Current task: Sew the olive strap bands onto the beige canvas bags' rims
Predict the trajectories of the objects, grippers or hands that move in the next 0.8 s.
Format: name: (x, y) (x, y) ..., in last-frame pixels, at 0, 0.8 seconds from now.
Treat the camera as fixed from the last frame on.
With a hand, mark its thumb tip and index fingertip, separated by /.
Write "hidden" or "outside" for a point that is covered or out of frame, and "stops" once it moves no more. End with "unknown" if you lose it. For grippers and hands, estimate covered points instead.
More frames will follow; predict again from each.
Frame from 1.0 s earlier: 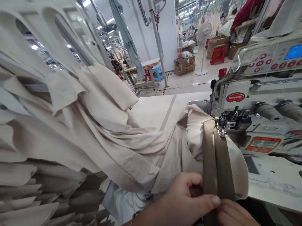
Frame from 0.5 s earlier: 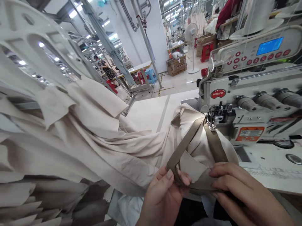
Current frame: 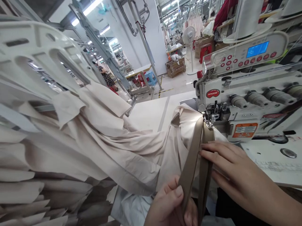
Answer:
olive strap band: (201, 160) (207, 154)
left hand: (180, 186)/(187, 198) (164, 181)/(169, 179)
right hand: (213, 169)/(199, 158) (208, 187)/(208, 194)

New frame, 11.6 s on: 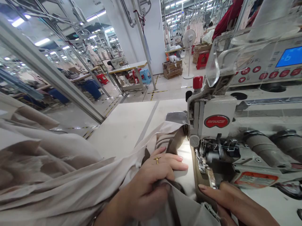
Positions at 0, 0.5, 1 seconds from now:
beige canvas bag: (163, 169) (151, 186) (136, 208)
olive strap band: (201, 179) (199, 205) outside

